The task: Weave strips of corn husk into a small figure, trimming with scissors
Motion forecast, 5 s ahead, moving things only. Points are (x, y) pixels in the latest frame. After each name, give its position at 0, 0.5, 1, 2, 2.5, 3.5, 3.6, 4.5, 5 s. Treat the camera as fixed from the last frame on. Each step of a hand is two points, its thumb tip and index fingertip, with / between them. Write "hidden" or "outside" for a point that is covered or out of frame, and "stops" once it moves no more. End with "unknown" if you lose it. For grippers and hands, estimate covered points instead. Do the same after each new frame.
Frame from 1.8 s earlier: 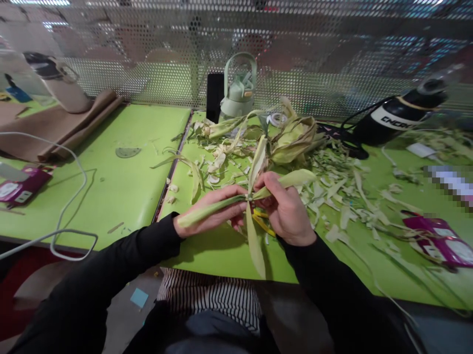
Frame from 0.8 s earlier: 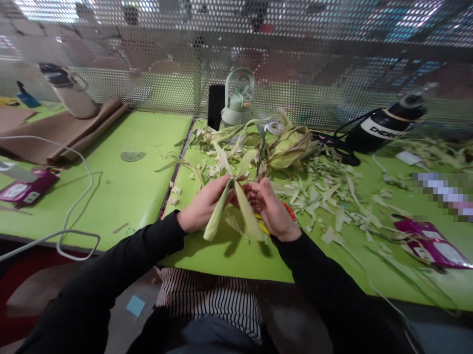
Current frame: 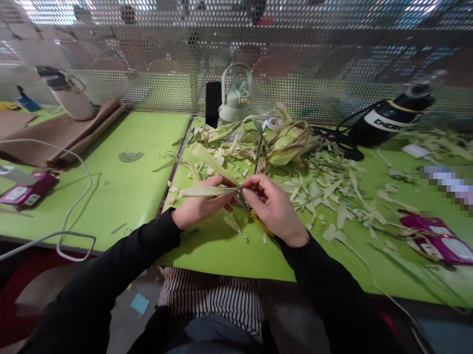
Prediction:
woven corn husk figure with long loose ends: (240, 189) (241, 194) (241, 193) (234, 181) (230, 181) (233, 183) stops
left hand: (241, 192)/(235, 190) (242, 198)/(241, 198) (241, 197)/(238, 197) (230, 181)/(228, 182) (229, 178)/(228, 186) (235, 185)/(230, 193) (235, 185)/(229, 195) (234, 187)/(231, 191) (233, 187)/(231, 190)
right hand: (243, 190)/(243, 188) (239, 186)/(240, 193) (242, 180)/(244, 189) (248, 182)/(242, 189) (240, 195)/(234, 189) (232, 205)/(234, 207) (240, 198)/(244, 199) (245, 180)/(245, 182) (242, 181)/(243, 183)

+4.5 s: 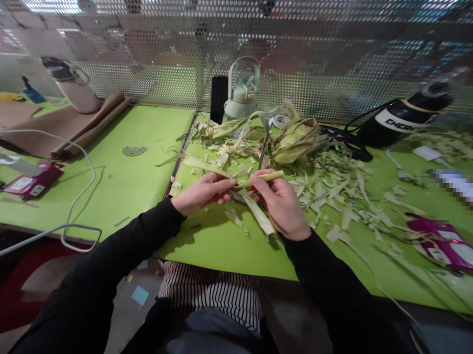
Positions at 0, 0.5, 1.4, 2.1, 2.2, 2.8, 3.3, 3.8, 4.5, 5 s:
woven corn husk figure with long loose ends: (239, 185) (238, 183) (231, 179) (238, 179) (239, 181) (242, 186) (236, 178) (236, 175) (237, 185) (246, 193)
left hand: (238, 184)/(235, 188) (237, 184)/(234, 187) (230, 175)/(229, 176) (238, 181)/(236, 181) (239, 182)/(240, 181) (245, 185)/(243, 192) (228, 179)/(239, 177) (235, 179)/(243, 180) (242, 181)/(236, 193) (249, 197)/(241, 206)
right hand: (250, 177)/(250, 179) (246, 178)/(248, 180) (245, 196)/(234, 186) (248, 192)/(244, 199) (252, 188)/(250, 203) (248, 194)/(254, 214) (243, 190)/(246, 199) (230, 198)/(239, 198) (247, 188)/(245, 179) (247, 182)/(241, 189)

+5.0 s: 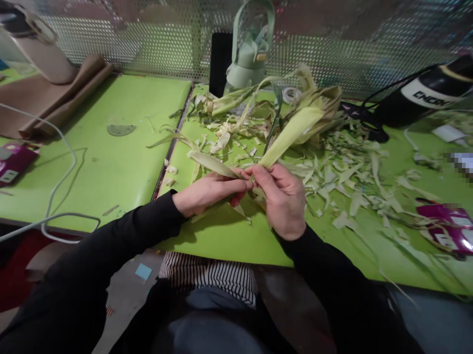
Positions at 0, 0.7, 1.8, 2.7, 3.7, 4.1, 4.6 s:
woven corn husk figure with long loose ends: (252, 178) (257, 165) (245, 164) (247, 159) (228, 149) (248, 170) (238, 165)
left hand: (256, 182)/(246, 192) (246, 175)/(248, 167) (243, 164)/(241, 163) (250, 174)/(255, 156) (229, 149)/(228, 150) (242, 182)/(239, 188) (237, 162)/(232, 171)
right hand: (254, 164)/(246, 173) (266, 154)/(257, 159) (217, 194)/(221, 178) (257, 173)/(248, 174) (238, 175)/(236, 173) (256, 167)/(257, 165) (251, 167)/(259, 163)

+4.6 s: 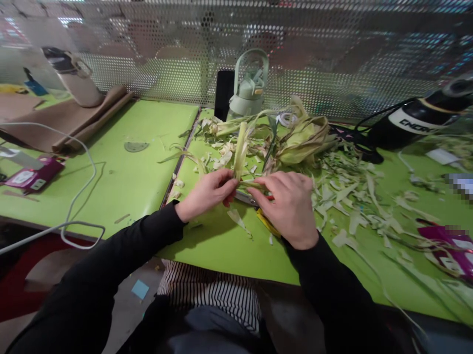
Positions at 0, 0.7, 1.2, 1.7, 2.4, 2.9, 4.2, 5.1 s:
woven corn husk figure with long loose ends: (239, 182) (251, 190) (251, 190) (244, 194) (242, 191) (245, 192) (250, 188) (247, 192)
left hand: (238, 180)/(233, 188) (250, 192)/(243, 203) (254, 196)/(249, 207) (246, 192)/(243, 202) (239, 186)/(242, 193) (243, 187)/(243, 196) (246, 194)/(252, 189) (248, 196)/(252, 199)
right hand: (251, 185)/(257, 181) (256, 181)/(260, 174) (249, 186)/(252, 188) (249, 190)/(248, 197) (245, 197)/(238, 189) (247, 194)/(241, 192) (256, 189)/(253, 189) (252, 188)/(248, 190)

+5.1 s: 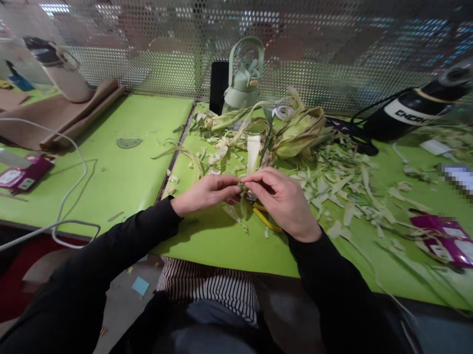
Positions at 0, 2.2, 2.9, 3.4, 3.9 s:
woven corn husk figure with long loose ends: (242, 186) (252, 193) (245, 181) (244, 183) (244, 199)
left hand: (243, 190)/(248, 192) (251, 200)/(250, 196) (241, 179)/(235, 173) (247, 190)/(246, 188) (251, 206)/(244, 200)
right hand: (248, 182)/(243, 184) (277, 163)/(257, 167) (254, 171)/(249, 178) (249, 175)/(246, 180) (255, 173)/(250, 180)

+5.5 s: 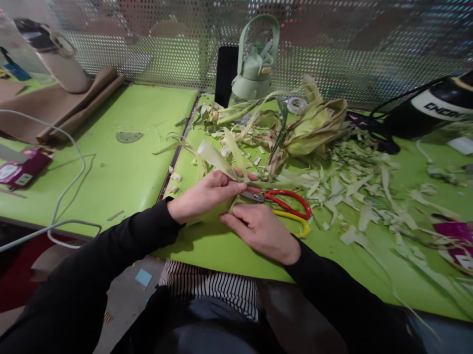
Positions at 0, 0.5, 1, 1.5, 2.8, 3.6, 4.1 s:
woven corn husk figure with long loose ends: (245, 181) (245, 181) (255, 201) (261, 215) (248, 185) stops
left hand: (255, 183)/(258, 197) (251, 188)/(240, 196) (264, 205)/(252, 218) (269, 217)/(250, 230) (244, 179)/(259, 190) (254, 186)/(245, 197) (249, 184)/(246, 185)
right hand: (220, 216)/(239, 234) (248, 189)/(263, 211) (252, 184)/(256, 195) (250, 180)/(251, 188) (257, 186)/(262, 195) (254, 182)/(264, 202) (257, 175)/(256, 187)

